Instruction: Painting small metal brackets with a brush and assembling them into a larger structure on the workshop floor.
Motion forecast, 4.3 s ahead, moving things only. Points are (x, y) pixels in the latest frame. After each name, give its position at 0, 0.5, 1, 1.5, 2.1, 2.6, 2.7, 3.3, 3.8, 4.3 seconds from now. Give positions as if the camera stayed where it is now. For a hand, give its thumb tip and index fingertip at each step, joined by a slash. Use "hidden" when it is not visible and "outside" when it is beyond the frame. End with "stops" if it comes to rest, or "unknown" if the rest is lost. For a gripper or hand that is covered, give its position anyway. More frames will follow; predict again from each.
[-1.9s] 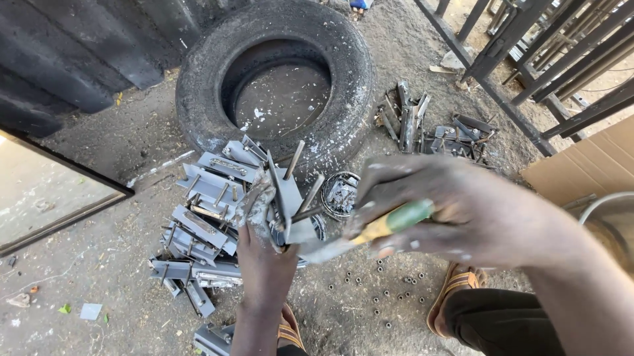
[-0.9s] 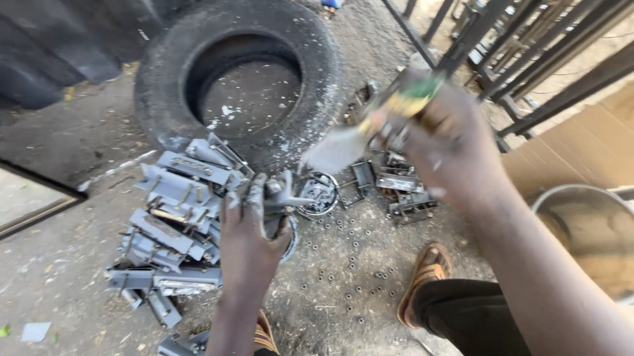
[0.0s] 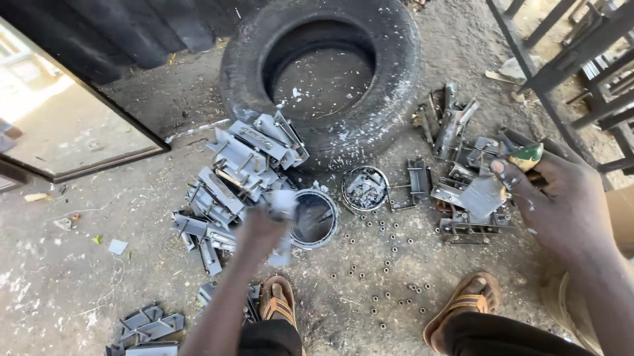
paintbrush with green and yellow handle: (498, 182) (434, 185) (499, 164) (556, 191) (500, 229) (528, 219) (474, 252) (392, 243) (412, 217) (373, 188)
grey painted metal bracket: (281, 222) (200, 175) hidden hidden hidden (213, 181) stops
bare steel angle bracket with bolts: (451, 196) (451, 196) (451, 196) (451, 196) (452, 204) (395, 187) (386, 198) (336, 208) (290, 202) (313, 201)
left hand: (290, 224)/(279, 224) (209, 178)/(206, 186) (233, 182)/(214, 175) (444, 214)/(434, 210) (446, 219)/(438, 204) (387, 227)/(365, 190) (393, 254)/(377, 189) (318, 179)/(319, 194) (263, 174)/(289, 182) (288, 174)/(287, 186)
right hand: (497, 164)/(503, 186) (433, 173)/(434, 161) (499, 148)/(501, 162) (581, 174)/(574, 164) (520, 202)/(518, 208) (473, 169)/(458, 165) (424, 195)/(420, 165) (343, 197)/(351, 205) (419, 188)/(413, 193) (386, 170)/(386, 164)

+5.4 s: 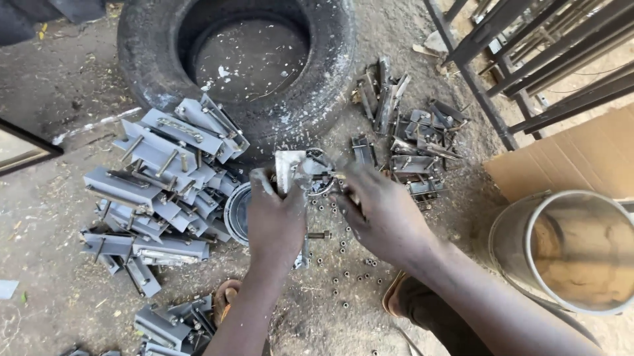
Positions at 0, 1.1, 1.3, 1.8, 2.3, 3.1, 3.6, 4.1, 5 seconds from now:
bare steel angle bracket with bolts: (295, 203) (299, 215) (309, 218) (307, 218) (304, 219) (261, 206) (256, 203) (254, 201) (250, 206)
left hand: (300, 192)/(287, 187) (297, 169)/(285, 178) (313, 166)/(293, 177) (314, 166)/(302, 173) (310, 168)/(291, 176) (239, 164)/(233, 183) (238, 160)/(226, 179) (219, 161)/(230, 183) (220, 169)/(249, 185)
right hand: (336, 195)/(327, 173) (335, 184)/(325, 150) (336, 182)/(321, 156) (343, 170)/(320, 162) (338, 172)/(317, 166) (326, 238)/(325, 236) (314, 231)/(304, 218) (335, 224)/(311, 195) (323, 201)/(317, 191)

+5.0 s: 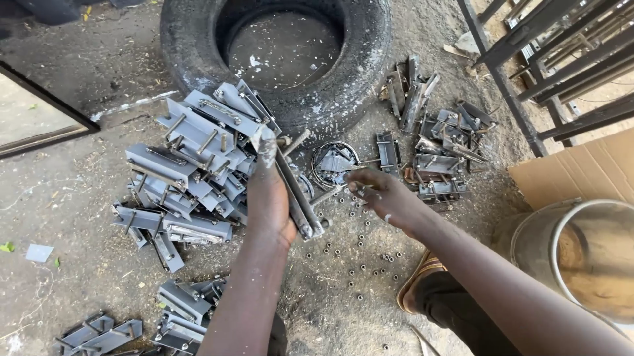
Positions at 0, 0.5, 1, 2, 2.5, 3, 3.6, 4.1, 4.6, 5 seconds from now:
bare steel angle bracket with bolts: (290, 185) (287, 182) (274, 174) (284, 175) (300, 170) (287, 171) (289, 173) (290, 172) (290, 175) (318, 186)
left hand: (264, 148)/(287, 166) (244, 148)/(276, 159) (237, 139)/(278, 147) (229, 136)/(276, 143) (275, 135)/(290, 139) (267, 134)/(279, 127) (265, 137)/(287, 132) (261, 140)/(285, 135) (262, 143)/(283, 140) (286, 145)/(325, 161)
right hand: (355, 188)/(348, 179) (347, 183)/(329, 189) (346, 188)/(322, 181) (343, 189)/(322, 185) (336, 181)/(324, 191) (334, 196)/(314, 201) (335, 199)/(319, 197) (337, 186)/(319, 196) (340, 198)/(322, 199) (363, 160)/(351, 162)

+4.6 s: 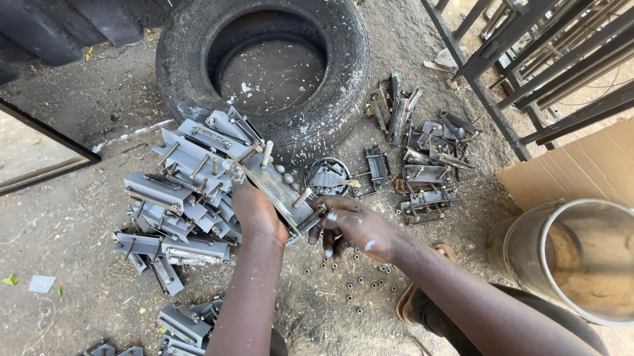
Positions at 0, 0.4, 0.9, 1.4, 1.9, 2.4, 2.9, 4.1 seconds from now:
bare steel angle bracket with bolts: (275, 195) (302, 203) (310, 191) (311, 189) (305, 185) (307, 186) (312, 186) (320, 190)
left hand: (248, 166)/(267, 163) (269, 167)/(308, 180) (307, 181)/(298, 172) (313, 182)/(300, 169) (306, 175)/(296, 169) (310, 178)/(302, 170) (315, 177)/(309, 169) (328, 185)/(317, 173)
right hand: (323, 213)/(308, 215) (342, 176)/(333, 179) (371, 170)/(347, 175) (364, 170)/(345, 171) (356, 169)/(340, 171) (362, 162)/(340, 153) (357, 162)/(340, 143) (345, 169)/(325, 158)

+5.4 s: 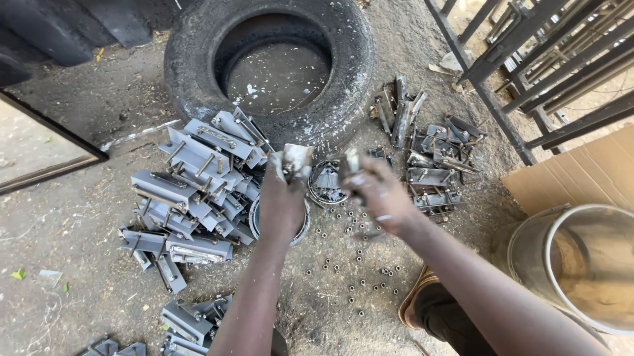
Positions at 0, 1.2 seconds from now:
bare steel angle bracket with bolts: (295, 178) (312, 186)
narrow steel clamp bar with bolts: (354, 183) (332, 187)
left hand: (309, 170)/(296, 162) (306, 196)/(315, 189)
right hand: (347, 178)/(341, 171) (313, 205)/(316, 210)

